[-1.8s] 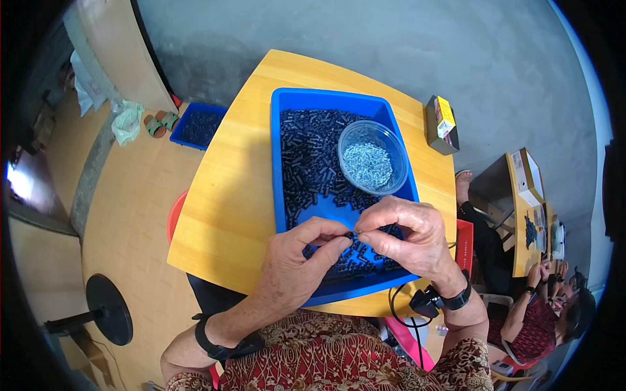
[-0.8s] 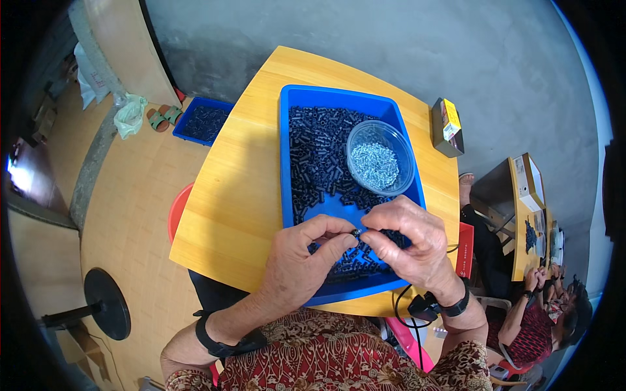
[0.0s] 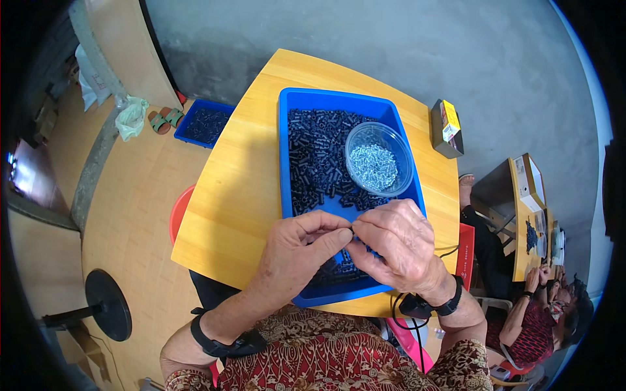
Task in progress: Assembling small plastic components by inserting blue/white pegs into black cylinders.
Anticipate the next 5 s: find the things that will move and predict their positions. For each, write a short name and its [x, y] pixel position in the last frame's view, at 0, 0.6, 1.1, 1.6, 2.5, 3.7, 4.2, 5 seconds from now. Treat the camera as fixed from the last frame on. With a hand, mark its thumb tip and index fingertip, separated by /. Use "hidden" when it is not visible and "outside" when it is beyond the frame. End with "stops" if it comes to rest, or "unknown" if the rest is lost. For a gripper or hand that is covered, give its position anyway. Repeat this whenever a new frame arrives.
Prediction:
black plastic cylinder: [350, 229] [355, 202] [355, 201] [363, 204] [346, 208] [347, 218] [349, 218] [359, 226]
small silvery-blue peg: [357, 214] [356, 199] hidden hidden [346, 207] hidden hidden hidden
left hand: [347, 233]/[347, 229] [351, 210]/[353, 209] [354, 207]/[355, 203] [361, 208]/[365, 205] [343, 217]/[343, 206] [343, 227]/[345, 216] [344, 227]/[346, 216] [355, 233]/[355, 226]
right hand: [352, 243]/[360, 226] [360, 219]/[370, 201] [358, 218]/[365, 203] [364, 215]/[372, 205] [378, 232]/[376, 224] [372, 238]/[365, 231] [371, 246]/[367, 238] [375, 243]/[372, 224]

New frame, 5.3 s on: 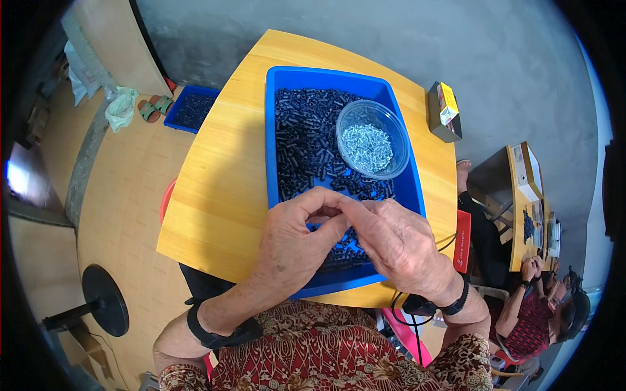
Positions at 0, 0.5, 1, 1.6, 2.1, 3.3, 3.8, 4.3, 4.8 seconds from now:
black plastic cylinder: [349, 210] [346, 205] [348, 207] [354, 216] [354, 219] [361, 213] [360, 221] [361, 216] hidden
left hand: [350, 219]/[351, 208] [346, 217]/[344, 205] [345, 217]/[344, 205] [353, 223]/[354, 215] [351, 226]/[349, 215] [357, 221]/[362, 217] [356, 225]/[357, 224] [355, 218]/[359, 221] [276, 202]/[285, 185]
right hand: [363, 225]/[348, 200] [364, 220]/[361, 206] [371, 217]/[367, 204] [372, 217]/[370, 209] [371, 222]/[368, 213] [358, 224]/[368, 199] [359, 224]/[368, 214] [359, 221]/[370, 213] [361, 222]/[364, 199]

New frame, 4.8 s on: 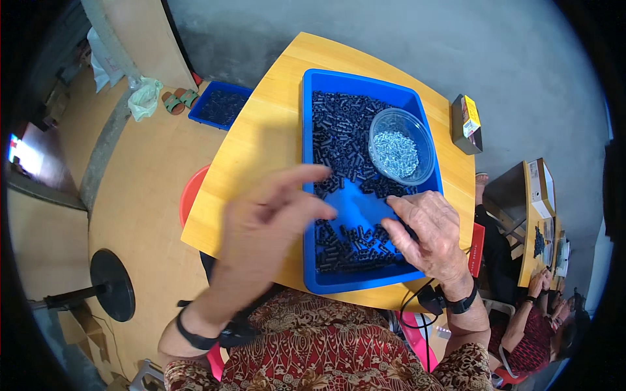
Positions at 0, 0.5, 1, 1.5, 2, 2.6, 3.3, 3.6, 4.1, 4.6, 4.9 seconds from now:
left hand: [314, 199]/[322, 184] [164, 223]/[164, 216] [168, 226]/[169, 220] [196, 213]/[201, 206] [306, 197]/[310, 191] [292, 231]/[324, 198] [300, 231]/[333, 203] [303, 239]/[336, 211] [310, 243]/[333, 222] [301, 230]/[307, 202] [303, 231]/[309, 203]
right hand: [387, 223]/[393, 201] [418, 222]/[418, 213] [422, 237]/[424, 228] [423, 236]/[427, 227] [417, 234]/[423, 221] [403, 238]/[405, 231] [400, 242]/[402, 229] [371, 267]/[358, 244] [392, 229]/[387, 220] [355, 237]/[345, 222] [363, 259]/[345, 244]

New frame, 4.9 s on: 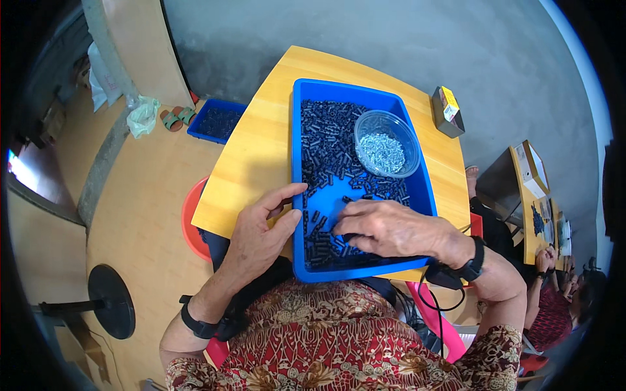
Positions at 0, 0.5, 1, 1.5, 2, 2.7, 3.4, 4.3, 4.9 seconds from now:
black plastic cylinder: hidden hidden hidden [345, 204] [331, 231] hidden hidden hidden [342, 225]
left hand: [297, 215]/[301, 191] [299, 216]/[302, 190] [298, 218]/[300, 193] [297, 209]/[300, 184] [324, 239]/[327, 223] [329, 226]/[333, 222] [331, 214]/[328, 219] [346, 230]/[348, 225] [340, 232]/[340, 224]
right hand: [357, 243]/[338, 229] [396, 208]/[389, 195] [362, 209]/[363, 203] [351, 213]/[350, 205] [339, 241]/[339, 226] [343, 238]/[352, 231] [339, 232]/[349, 227] [358, 241]/[363, 228] [411, 180]/[410, 170]

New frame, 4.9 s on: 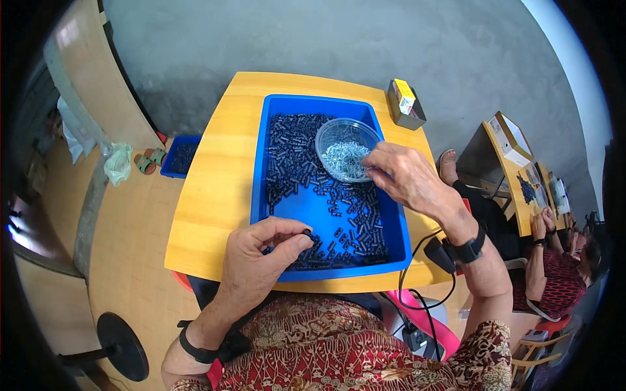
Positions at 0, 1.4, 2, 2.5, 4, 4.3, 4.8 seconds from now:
black plastic cylinder: [307, 233] [312, 232] [313, 232] [330, 238] [327, 242] [321, 229] [320, 229]
small silvery-blue peg: hidden [349, 169] [349, 193] [349, 228] [327, 242] [323, 226] [318, 228]
left hand: [306, 240]/[306, 233] [307, 240]/[308, 232] [312, 240]/[311, 231] [328, 246]/[327, 235] [325, 250]/[320, 241] [320, 241]/[317, 232] [319, 238]/[319, 230]
right hand: [374, 175]/[371, 166] [354, 168]/[341, 154] [354, 199]/[349, 187] [356, 236]/[352, 225] [338, 242]/[342, 237] [333, 234]/[331, 223] [326, 239]/[323, 228]

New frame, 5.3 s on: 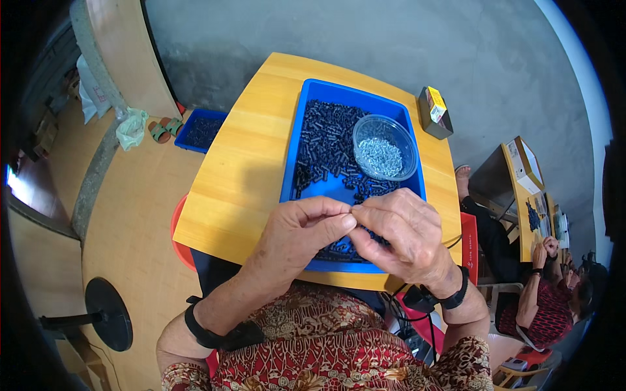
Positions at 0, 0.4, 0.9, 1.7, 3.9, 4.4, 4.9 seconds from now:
black plastic cylinder: [351, 211] [349, 204] [342, 180] [311, 202] [286, 212] [288, 213] [322, 220]
small silvery-blue peg: hidden hidden hidden hidden [286, 212] [288, 212] [322, 219]
left hand: [349, 222]/[355, 215] [344, 210]/[350, 204] [339, 188]/[346, 184] [308, 210]/[310, 206] [285, 218]/[288, 213] [287, 218]/[288, 213] [314, 228]/[314, 220]
right hand: [352, 227]/[360, 213] [351, 217]/[359, 204] [350, 198]/[357, 185] [394, 218]/[390, 206] [383, 205]/[373, 191] [377, 204]/[369, 195] [376, 201]/[366, 195]

